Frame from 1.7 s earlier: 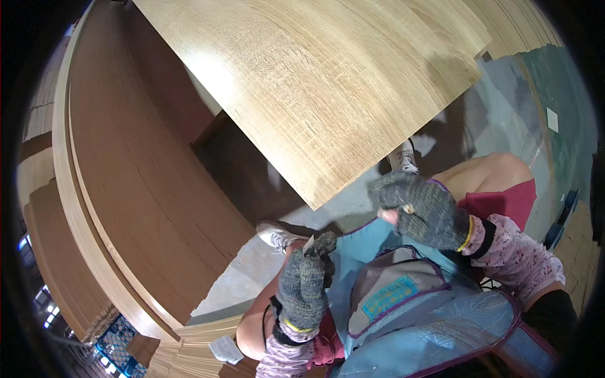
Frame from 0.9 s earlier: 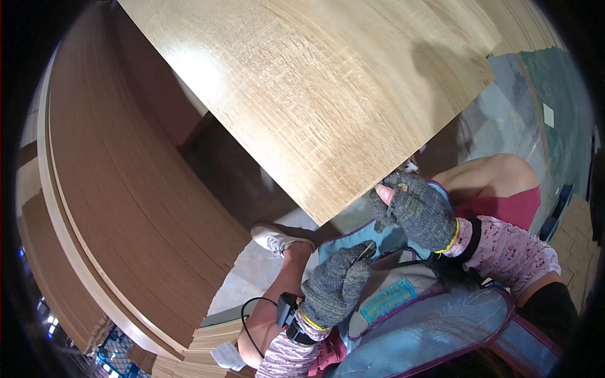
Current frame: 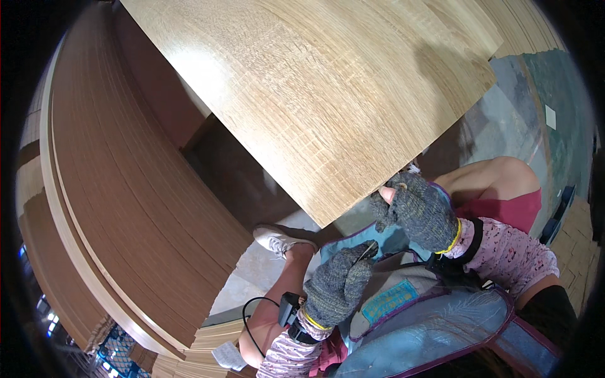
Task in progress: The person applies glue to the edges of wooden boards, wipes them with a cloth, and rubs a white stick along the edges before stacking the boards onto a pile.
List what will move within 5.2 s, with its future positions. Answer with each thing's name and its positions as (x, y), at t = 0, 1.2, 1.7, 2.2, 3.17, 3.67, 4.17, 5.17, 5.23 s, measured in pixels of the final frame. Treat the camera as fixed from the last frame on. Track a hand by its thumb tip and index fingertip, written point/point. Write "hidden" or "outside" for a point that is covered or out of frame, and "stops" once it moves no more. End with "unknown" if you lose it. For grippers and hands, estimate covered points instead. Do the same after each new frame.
white glue bottle: hidden hidden hidden hidden (293, 306) (293, 308) (288, 333) (268, 360) (278, 353)
left hand: (367, 267)/(369, 250) (346, 315)/(336, 300) outside outside (305, 316)/(307, 315) (292, 298)/(292, 292) (312, 323)/(317, 321) (271, 349)/(261, 339) (282, 339)/(271, 329)
right hand: (386, 198)/(382, 200) (380, 145)/(371, 137) unknown

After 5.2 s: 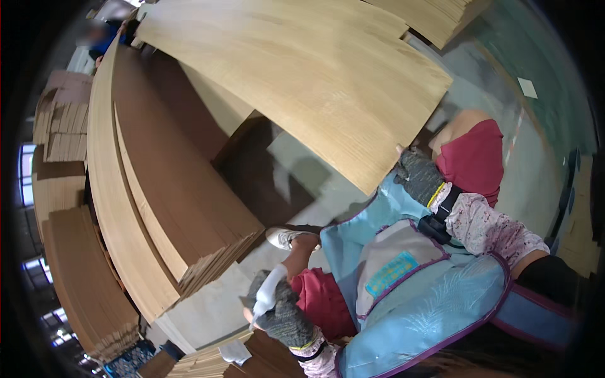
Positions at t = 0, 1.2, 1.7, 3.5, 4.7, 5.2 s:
white glue bottle: (268, 292) (326, 229) (341, 220) outside hidden hidden
left hand: (274, 283)/(266, 276) (332, 234)/(321, 226) (347, 231)/(331, 221) outside unknown
right hand: (399, 150)/(401, 158) (383, 183)/(382, 187) (393, 188)/(387, 183) unknown

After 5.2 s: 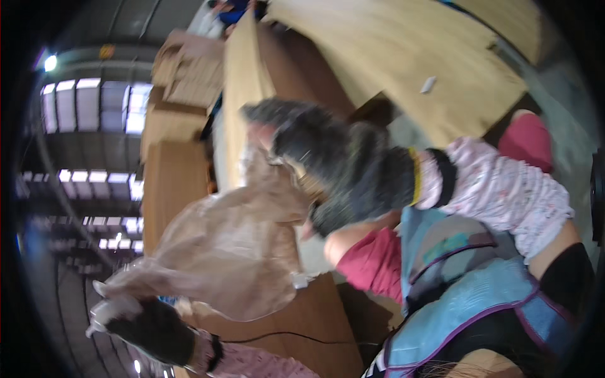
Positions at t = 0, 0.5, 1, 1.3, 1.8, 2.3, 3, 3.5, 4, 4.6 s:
white glue bottle: (113, 311) (397, 168) (420, 182) (423, 185) (440, 184) (435, 179) (443, 179) (430, 170) (425, 166) (405, 160)
white cloth: (232, 250) (444, 185) (469, 196) (478, 184) (471, 185) (492, 76) stops
left hand: (123, 317)/(103, 307) (397, 174)/(392, 166) (423, 186)/(417, 182) (422, 188)/(417, 182) (442, 190)/(436, 181) (438, 185)/(433, 179) (446, 184)/(442, 178) (432, 172)/(430, 168) (433, 174)/(422, 158) (412, 170)/(405, 154)
right hand: (305, 212)/(250, 129) (464, 202)/(450, 192) (485, 190)/(488, 181) (485, 185)/(486, 171) (485, 183)/(482, 168) (471, 66)/(462, 54) (464, 184)/(465, 167) (438, 199)/(440, 186) (435, 192)/(434, 179) (456, 202)/(450, 198)

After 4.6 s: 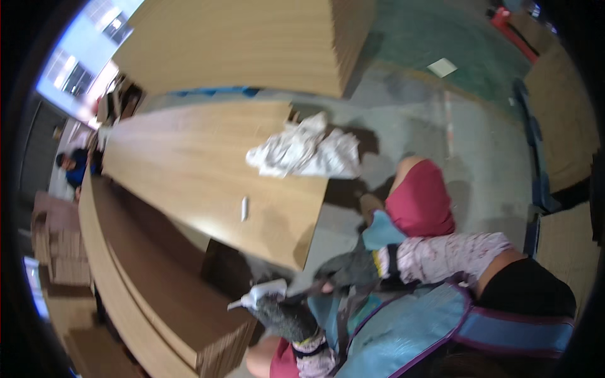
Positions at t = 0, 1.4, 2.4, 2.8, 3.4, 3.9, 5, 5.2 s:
white glue bottle: (262, 294) (316, 283) (317, 280) (316, 279) (319, 271) (316, 266) (313, 263) (315, 261)
small metal scraper blade: (308, 291) (329, 239) (315, 237) (309, 238) (325, 244) stops
left hand: (274, 298)/(259, 288) (326, 284)/(318, 280) (325, 282)/(319, 283) (321, 282)/(315, 281) (326, 274)/(318, 271) (322, 267)/(310, 267) stops
right hand: (330, 290)/(323, 288) (345, 243)/(337, 237) (323, 237)/(324, 228) (316, 236)/(316, 227) (341, 256)/(340, 245) (337, 260)/(335, 246) (337, 262)/(332, 248) (337, 260)/(338, 249)

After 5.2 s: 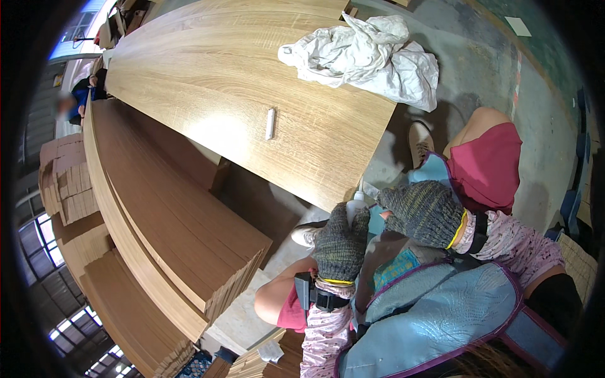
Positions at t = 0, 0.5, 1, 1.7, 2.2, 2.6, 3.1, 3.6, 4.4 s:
white glue bottle: (355, 208) (352, 209) (352, 213) (346, 219) (347, 215) (347, 216) (345, 214) stops
left hand: (362, 215)/(346, 210) (361, 217)/(344, 212) (361, 220)/(346, 212) (353, 225)/(337, 214) (352, 223)/(337, 213) (352, 222)/(340, 210) (351, 220)/(338, 207) stops
right hand: (386, 218)/(390, 205) (389, 220)/(389, 204) (388, 215)/(382, 193) (389, 212)/(387, 197) (383, 199)/(378, 182) (389, 208)/(385, 189) (389, 218)/(385, 195) (389, 221)/(384, 200) (388, 221)/(386, 203)

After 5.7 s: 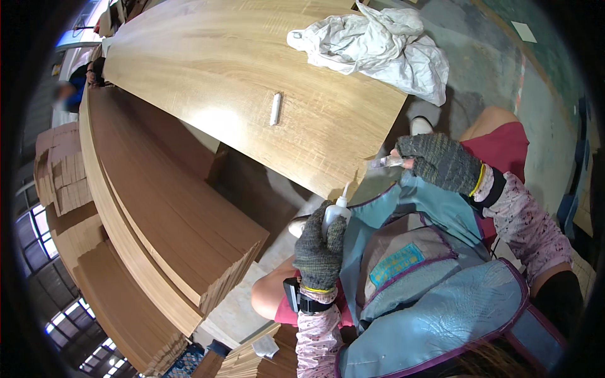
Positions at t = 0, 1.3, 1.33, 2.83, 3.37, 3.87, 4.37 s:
white glue bottle: (336, 216) (320, 197) (321, 187) (343, 48) (345, 46) (282, 127) (271, 180)
white cloth: (374, 47) (374, 47) (374, 47) (386, 58) (382, 58) (365, 53) (398, 160)
small metal scraper blade: (388, 163) (405, 96) (404, 96) (446, 133) hidden hidden hidden
left hand: (340, 221)/(327, 207) (322, 205)/(315, 197) (320, 197)/(314, 189) (350, 53)/(334, 53) (354, 53)/(333, 51) (280, 132)/(282, 127) (269, 186)/(274, 174)
right hand: (407, 167)/(399, 155) (422, 108)/(419, 95) (420, 110)/(416, 97) (458, 143)/(448, 145) (461, 215)/(452, 203) (384, 69)/(378, 43) (414, 161)/(413, 151)

